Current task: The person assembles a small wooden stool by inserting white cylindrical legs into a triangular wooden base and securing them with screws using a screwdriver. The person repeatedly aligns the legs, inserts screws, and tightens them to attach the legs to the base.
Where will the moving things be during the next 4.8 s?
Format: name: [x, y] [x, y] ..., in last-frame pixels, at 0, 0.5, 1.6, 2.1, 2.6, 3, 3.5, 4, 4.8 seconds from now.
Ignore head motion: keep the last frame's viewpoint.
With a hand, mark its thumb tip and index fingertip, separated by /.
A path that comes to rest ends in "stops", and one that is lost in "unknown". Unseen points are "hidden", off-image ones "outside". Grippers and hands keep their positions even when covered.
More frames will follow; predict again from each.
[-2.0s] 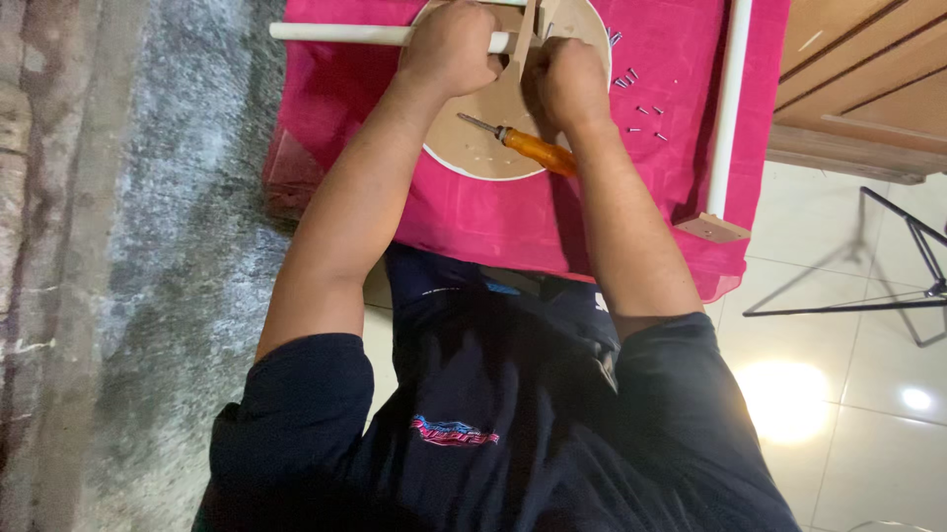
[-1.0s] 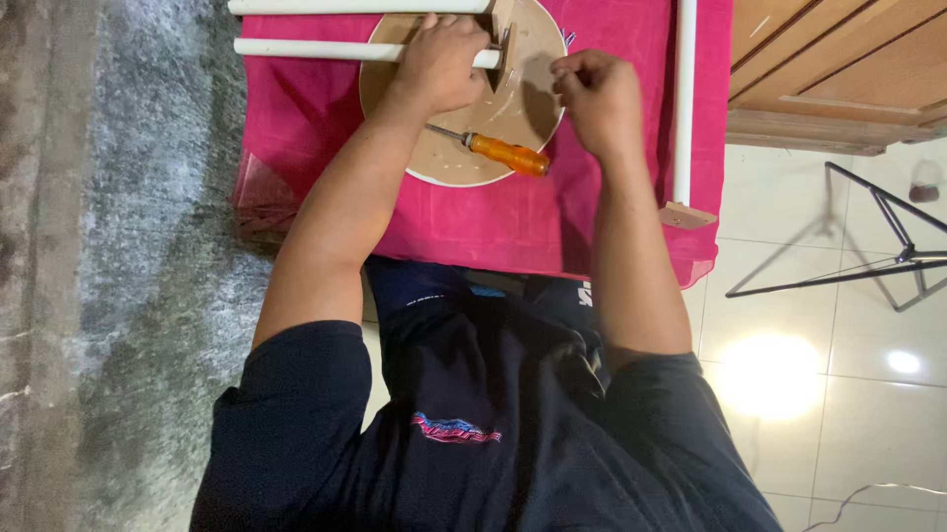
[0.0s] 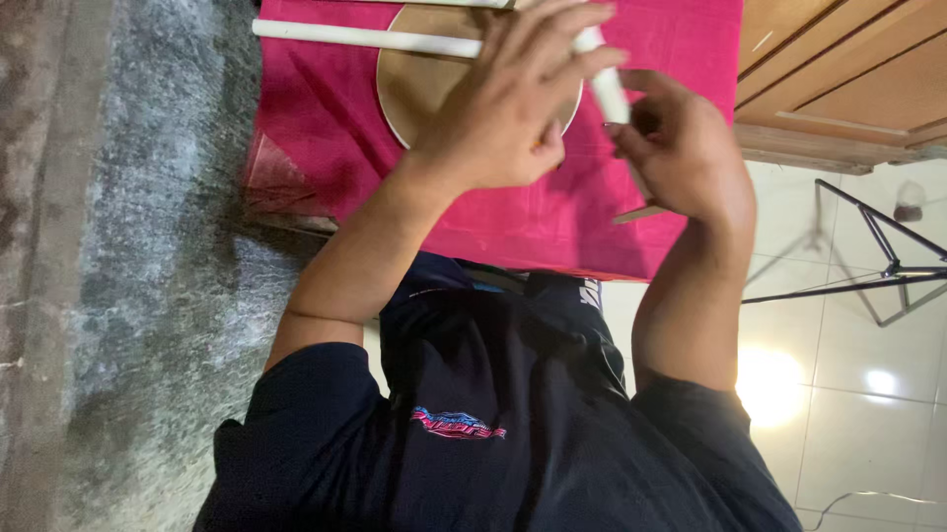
white cylindrical stool leg: [599, 71] [412, 47] [362, 34] [331, 22] [376, 21] [358, 12] [390, 6] outside outside
square wooden mounting plate: [642, 211] [618, 93] [504, 52] [472, 45] [489, 82] [479, 70] [447, 81] [409, 55] [402, 47]
orange-handled screwdriver: [510, 146] [510, 146] [555, 93] [568, 89] [548, 33] [548, 43] [511, 53] [481, 111] [474, 135]
metal screw: hidden hidden [510, 59] [478, 51] [490, 87] [484, 76] [452, 86] [415, 62] [411, 61]
left hand: [544, 117]/[597, 62] [512, 101]/[534, 46] [489, 60]/[449, 29] [427, 22]/[414, 40] [457, 51]/[446, 49] [446, 94]/[426, 33] [452, 102]/[428, 67] [418, 83]/[388, 42] [405, 68]/[392, 34]
right hand: [621, 137]/[626, 94] [614, 51]/[589, 52] [571, 113]/[569, 109] [592, 116]/[589, 111] [509, 83]/[515, 89] [506, 77]/[504, 75] [472, 91]/[475, 98] [492, 157]/[479, 157] [515, 149]/[490, 167]

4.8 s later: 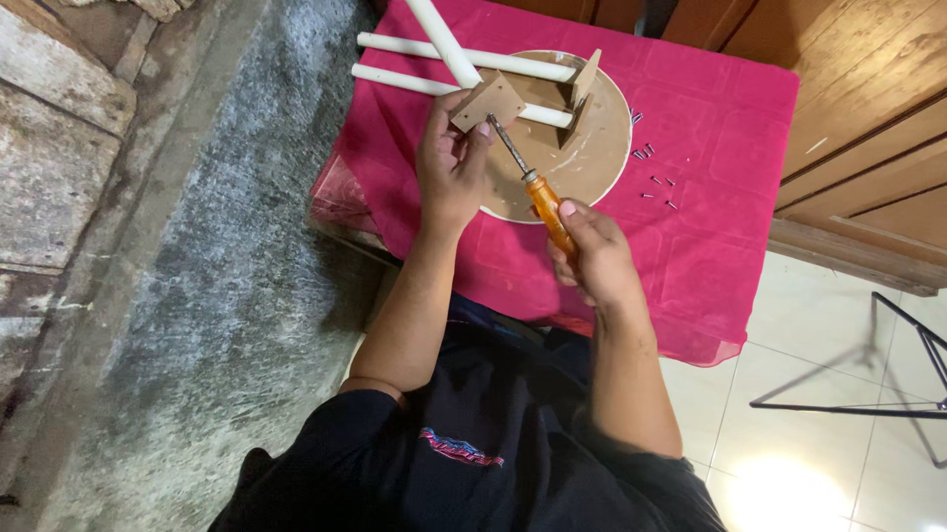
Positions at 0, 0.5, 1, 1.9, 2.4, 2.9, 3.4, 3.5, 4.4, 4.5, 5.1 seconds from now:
white cylindrical stool leg: [435, 27] [378, 64] [406, 46] [446, 42] [442, 32] [443, 31] [433, 3] outside outside outside outside
square wooden mounting plate: [487, 106] [496, 116] [491, 123] [495, 115] [498, 105] [502, 104] [506, 105] [501, 101] [507, 89] [507, 87] [498, 93]
orange-handled screwdriver: [536, 188] [531, 191] [525, 203] [531, 191] [530, 187] [536, 187] [544, 175] [543, 174] [551, 165] [548, 173] [550, 164]
left hand: [483, 123]/[478, 94] [464, 107]/[478, 97] [465, 108]/[493, 83] [476, 100]/[511, 98] [480, 86]/[514, 84] [482, 90]/[516, 86] [488, 87]/[522, 87] [483, 84]/[517, 82] [487, 75]/[521, 71] [484, 71]/[518, 66] [477, 72]/[514, 68]
right hand: [569, 205]/[543, 217] [561, 207]/[529, 222] [558, 218]/[518, 234] [543, 220]/[547, 212] [549, 196]/[525, 203] [564, 191]/[547, 186] [557, 204]/[576, 166] [563, 202]/[580, 159] [590, 186]/[585, 170] [580, 191]/[563, 180] [583, 177]/[592, 155]

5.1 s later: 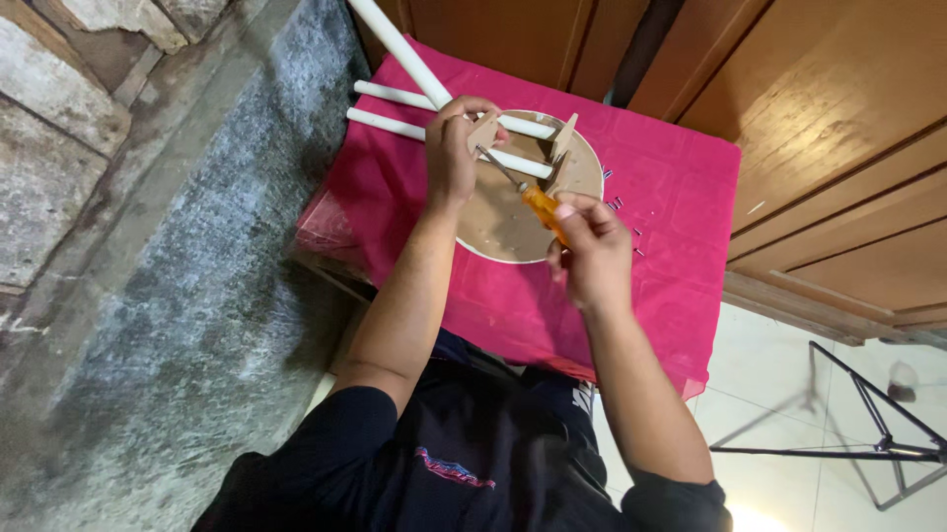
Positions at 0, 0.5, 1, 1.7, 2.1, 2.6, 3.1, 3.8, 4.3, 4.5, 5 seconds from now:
white cylindrical stool leg: [397, 44] [406, 49] [440, 50] [432, 55] [425, 53] [426, 59] [432, 62] [439, 59] [424, 59] [417, 58] [398, 27]
square wooden mounting plate: [482, 133] [485, 134] [493, 144] [492, 143] [495, 140] [490, 145] [490, 141] [497, 146] [493, 139] [489, 139] [495, 149]
orange-handled screwdriver: [531, 195] [529, 190] [518, 219] [527, 216] [531, 210] [534, 208] [522, 216] [527, 221] [529, 215] [531, 211] [540, 207]
left hand: [464, 115]/[496, 112] [474, 117]/[498, 121] [476, 127]/[509, 131] [479, 129]/[509, 131] [473, 125]/[505, 125] [473, 121]/[506, 123] [470, 129]/[505, 127] [482, 132]/[514, 133] [473, 123]/[508, 124] [469, 123]/[503, 120] [476, 127]/[506, 128]
right hand: [561, 207]/[568, 187] [548, 218]/[556, 193] [518, 241]/[514, 222] [536, 237]/[537, 214] [537, 229]/[536, 205] [545, 230]/[561, 191] [552, 226]/[517, 222] [528, 243]/[524, 223] [565, 239]/[531, 221] [578, 238]/[554, 225] [546, 237]/[558, 211]

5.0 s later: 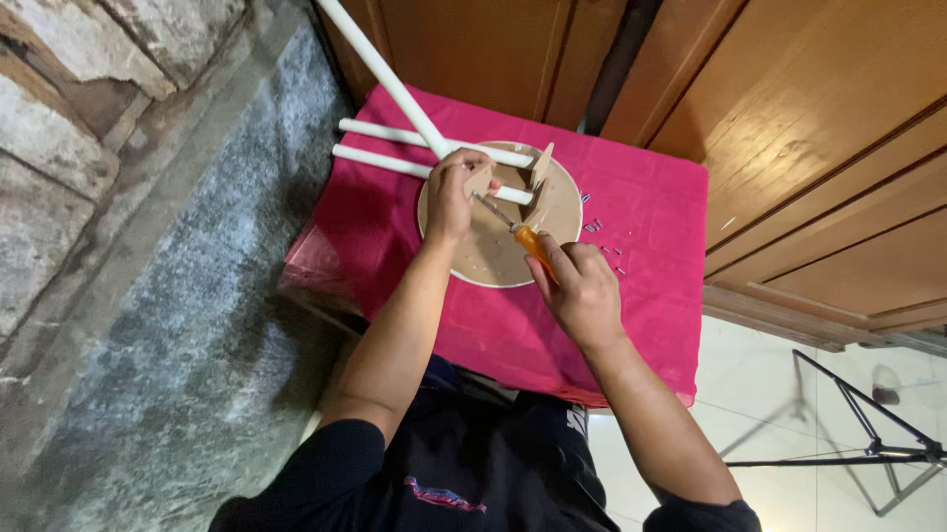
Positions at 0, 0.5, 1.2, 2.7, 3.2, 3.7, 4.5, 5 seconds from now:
white cylindrical stool leg: [383, 74] [414, 89] [416, 97] [397, 107] [395, 106] [409, 104] [411, 110] [405, 111]
orange-handled screwdriver: [522, 235] [515, 242] [509, 249] [519, 239] [520, 231] [514, 245] [513, 247] [526, 238]
right hand: [530, 263]/[539, 238] [538, 252]/[505, 256] [539, 262]/[509, 253] [546, 257]/[529, 249] [538, 259]/[544, 231] [541, 253]/[505, 261] [535, 253]/[514, 258] [560, 261]/[546, 246]

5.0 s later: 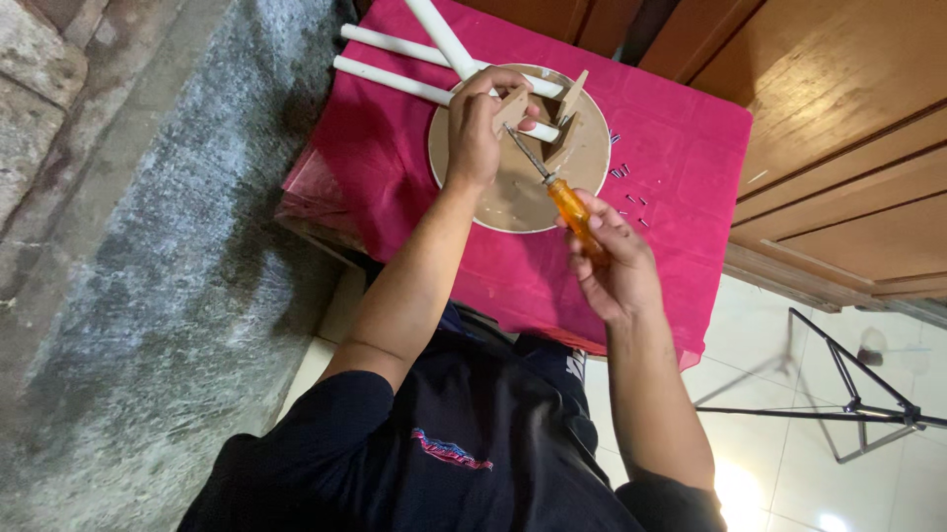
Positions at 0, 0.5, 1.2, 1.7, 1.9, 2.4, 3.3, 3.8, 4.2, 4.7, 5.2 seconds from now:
white cylindrical stool leg: [429, 18] [423, 14] [421, 18] [439, 14] [426, 16] [429, 14] [422, 18] [411, 24] [406, 30] [409, 32] [422, 29]
orange-handled screwdriver: [556, 188] [553, 187] [552, 185] [550, 200] [554, 182] [541, 195] [561, 186] [545, 188] [533, 215] [520, 238] [521, 238]
right hand: [593, 217]/[577, 198] [564, 221]/[580, 215] [557, 215]/[571, 181] [565, 210]/[531, 214] [567, 207]/[582, 179] [573, 211]/[534, 194] [571, 209]/[587, 187] [553, 218]/[568, 208] [540, 235]/[557, 218] [534, 257]/[542, 220] [551, 144]/[534, 168]

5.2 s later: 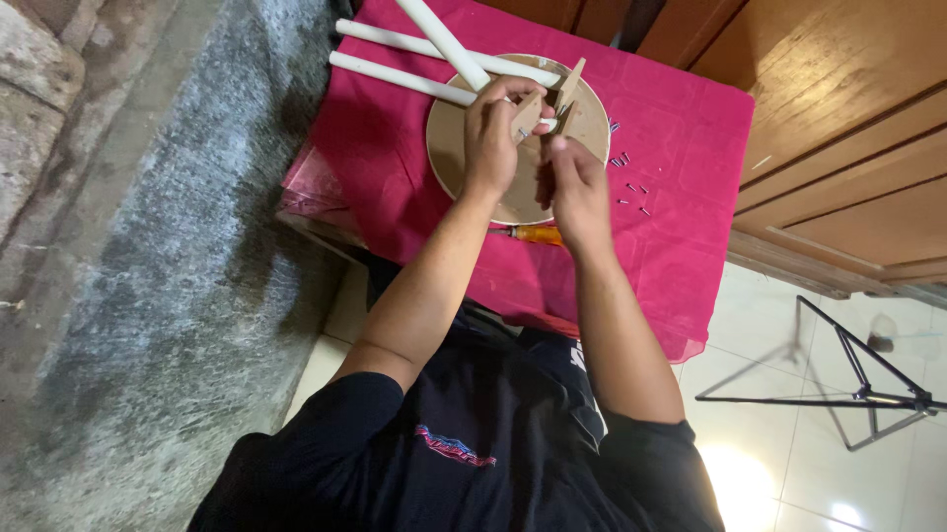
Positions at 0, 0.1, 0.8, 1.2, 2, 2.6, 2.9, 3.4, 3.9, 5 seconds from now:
white cylindrical stool leg: [431, 24] [430, 23] [438, 17] [452, 19] [459, 26] [442, 16] outside outside [412, 8] [495, 55]
square wooden mounting plate: [525, 117] [527, 115] [531, 110] [536, 116] [539, 117] [533, 118] [532, 114] [533, 118] [520, 120] [566, 164]
left hand: [507, 102]/[535, 93] [511, 103]/[538, 93] [512, 97]/[542, 88] [517, 106]/[548, 100] [519, 107]/[550, 106] [516, 111]/[546, 104] [517, 103]/[546, 98] [510, 94]/[542, 94] [498, 94]/[534, 84] [495, 63]/[504, 6]
right hand: [560, 141]/[542, 166] [544, 129]/[524, 160] [534, 123]/[522, 150] [541, 126]/[530, 144] [541, 133]/[535, 149] [529, 145]/[532, 143] [548, 124]/[526, 150] [534, 146]/[543, 145] [567, 193]/[580, 189] [531, 182]/[578, 133]

